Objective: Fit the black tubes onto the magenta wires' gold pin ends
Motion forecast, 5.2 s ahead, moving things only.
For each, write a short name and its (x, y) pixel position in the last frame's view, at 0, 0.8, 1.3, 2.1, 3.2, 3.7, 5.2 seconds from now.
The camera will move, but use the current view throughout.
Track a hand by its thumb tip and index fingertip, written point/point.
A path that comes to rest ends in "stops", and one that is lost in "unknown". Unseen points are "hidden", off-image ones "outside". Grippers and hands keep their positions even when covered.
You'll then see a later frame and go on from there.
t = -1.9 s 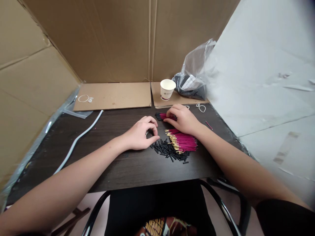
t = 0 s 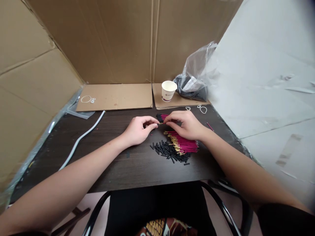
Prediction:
magenta wire with gold pin: hidden hidden hidden (174, 131) (171, 124) (169, 126) (168, 125)
short black tube: hidden hidden hidden hidden (160, 137) (159, 128) (160, 125)
left hand: (158, 125)/(160, 125) (158, 128)/(161, 128) (157, 129)/(157, 120) (162, 138)/(161, 137) (160, 135)/(159, 138) (159, 126)/(157, 129) (159, 125)/(158, 126)
right hand: (168, 122)/(164, 125) (165, 125)/(161, 129) (168, 125)/(165, 126) (173, 129)/(175, 130) (173, 124)/(172, 126) (170, 126)/(170, 129) (167, 125)/(165, 127)

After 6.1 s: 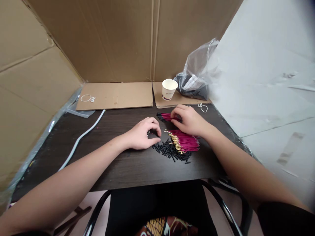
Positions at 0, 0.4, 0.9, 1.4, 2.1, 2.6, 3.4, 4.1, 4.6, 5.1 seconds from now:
magenta wire with gold pin: hidden hidden (173, 129) (172, 127) (169, 125) (170, 127) (171, 127) (172, 121) hidden hidden
short black tube: hidden (160, 137) (157, 125) (160, 123) (160, 123) (162, 126) (163, 127) (164, 120) hidden hidden
left hand: (160, 139)/(160, 138) (160, 137)/(159, 139) (157, 124)/(156, 126) (159, 124)/(160, 124) (160, 125)/(160, 124) (161, 127)/(162, 127) (161, 131)/(161, 120) (158, 133)/(154, 134) (158, 130)/(156, 132) (156, 124)/(155, 126)
right hand: (174, 121)/(173, 120) (174, 128)/(175, 131) (172, 127)/(173, 130) (171, 125)/(172, 129) (169, 125)/(169, 125) (168, 125)/(169, 125) (168, 126)/(169, 127) (172, 122)/(174, 122) (171, 129)/(173, 133) (170, 131)/(170, 133)

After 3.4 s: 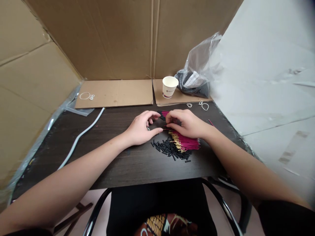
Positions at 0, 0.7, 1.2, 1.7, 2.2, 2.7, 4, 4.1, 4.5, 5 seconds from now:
magenta wire with gold pin: (171, 126) (172, 119) hidden hidden hidden hidden hidden hidden hidden hidden
short black tube: (163, 125) (165, 118) hidden hidden hidden hidden hidden hidden hidden hidden
magenta wire with gold pin: hidden hidden (172, 131) (172, 131) (169, 121) (169, 121) (170, 124) (171, 124) (173, 120) hidden
short black tube: hidden hidden (157, 129) (157, 123) (159, 121) (159, 121) (164, 123) (164, 123) (165, 119) hidden
left hand: (161, 129)/(161, 118) (158, 132)/(154, 132) (158, 128)/(156, 130) (156, 122)/(155, 124) (159, 122)/(160, 121) (159, 123)/(160, 123) (160, 128)/(160, 120) (160, 128)/(160, 122) (160, 136)/(157, 136) (164, 144)/(165, 143)
right hand: (169, 125)/(169, 125) (173, 120)/(175, 120) (172, 128)/(173, 131) (170, 129)/(171, 132) (170, 121)/(170, 123) (170, 121)/(170, 122) (170, 124)/(168, 124) (171, 124)/(170, 124) (174, 119)/(174, 119) (176, 127)/(176, 130)

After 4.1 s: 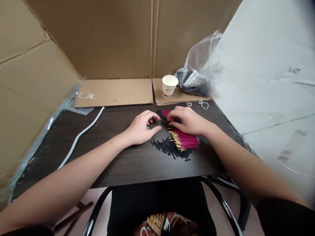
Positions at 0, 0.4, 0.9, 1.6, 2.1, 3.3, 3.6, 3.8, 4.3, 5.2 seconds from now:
magenta wire with gold pin: hidden hidden (175, 128) (172, 120) (170, 122) (169, 124) (170, 124) (175, 122) (172, 120) hidden
short black tube: hidden hidden (164, 141) (159, 122) (159, 121) (161, 123) (163, 122) (168, 121) (165, 119) hidden
left hand: (160, 128)/(160, 121) (160, 135)/(157, 135) (164, 143)/(165, 142) (161, 123)/(159, 124) (161, 122)/(159, 121) (163, 124)/(161, 124) (163, 126)/(160, 118) (161, 127)/(162, 123) (161, 130)/(166, 124) (160, 128)/(160, 130)
right hand: (171, 123)/(170, 123) (174, 118)/(174, 118) (176, 126)/(176, 129) (171, 120)/(171, 123) (170, 123)/(169, 126) (166, 124)/(165, 127) (169, 124)/(168, 126) (175, 121)/(174, 123) (171, 121)/(169, 122) (169, 118)/(170, 113)

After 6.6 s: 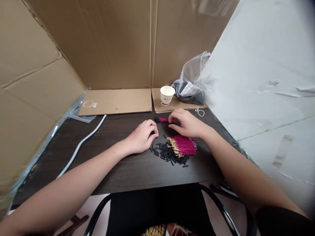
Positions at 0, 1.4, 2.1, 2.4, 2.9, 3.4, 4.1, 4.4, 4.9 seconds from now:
magenta wire with gold pin: hidden (171, 134) (169, 132) (169, 132) (169, 132) (167, 134) (168, 132) (169, 131) (169, 123)
short black tube: hidden (160, 132) (160, 130) (160, 131) (161, 131) (160, 133) (161, 131) (162, 130) (161, 123)
left hand: (158, 134)/(157, 137) (159, 133)/(160, 133) (159, 131)/(161, 131) (159, 131)/(162, 132) (159, 132)/(162, 132) (159, 133)/(161, 133) (159, 132)/(161, 132) (159, 132)/(161, 129) (159, 135)/(163, 131)
right hand: (170, 126)/(170, 125) (170, 135)/(171, 137) (163, 133)/(164, 135) (163, 132)/(164, 135) (163, 133)/(164, 136) (161, 135)/(166, 134) (166, 133)/(168, 133) (166, 131)/(168, 133) (168, 123)/(171, 124)

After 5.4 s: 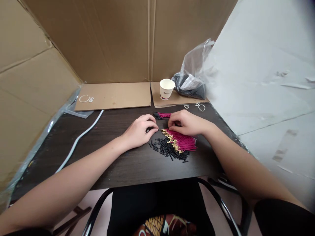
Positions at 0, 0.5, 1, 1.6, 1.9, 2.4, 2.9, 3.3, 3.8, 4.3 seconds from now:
magenta wire with gold pin: (172, 129) (168, 126) (168, 126) (168, 126) (170, 122) (170, 119) hidden hidden hidden hidden
short black tube: (158, 128) (156, 124) (157, 125) (160, 124) (162, 122) (162, 119) hidden hidden hidden hidden
magenta wire with gold pin: hidden hidden hidden hidden hidden hidden (173, 130) (172, 128) (171, 126) (168, 124)
short black tube: hidden hidden hidden hidden hidden hidden hidden (159, 138) (158, 136) (157, 124)
left hand: (157, 129)/(159, 131) (154, 124)/(154, 126) (155, 124)/(155, 126) (156, 125)/(157, 127) (156, 127)/(156, 120) (159, 131)/(162, 130) (162, 141)/(159, 137) (159, 136)/(157, 138) (158, 134)/(156, 136) (157, 124)/(157, 124)
right hand: (172, 128)/(172, 131) (169, 126)/(170, 128) (169, 127)/(170, 128) (166, 126)/(167, 128) (169, 122)/(170, 124) (170, 119)/(172, 119) (171, 131)/(172, 132) (173, 128)/(173, 131) (171, 125)/(172, 128) (167, 124)/(168, 127)

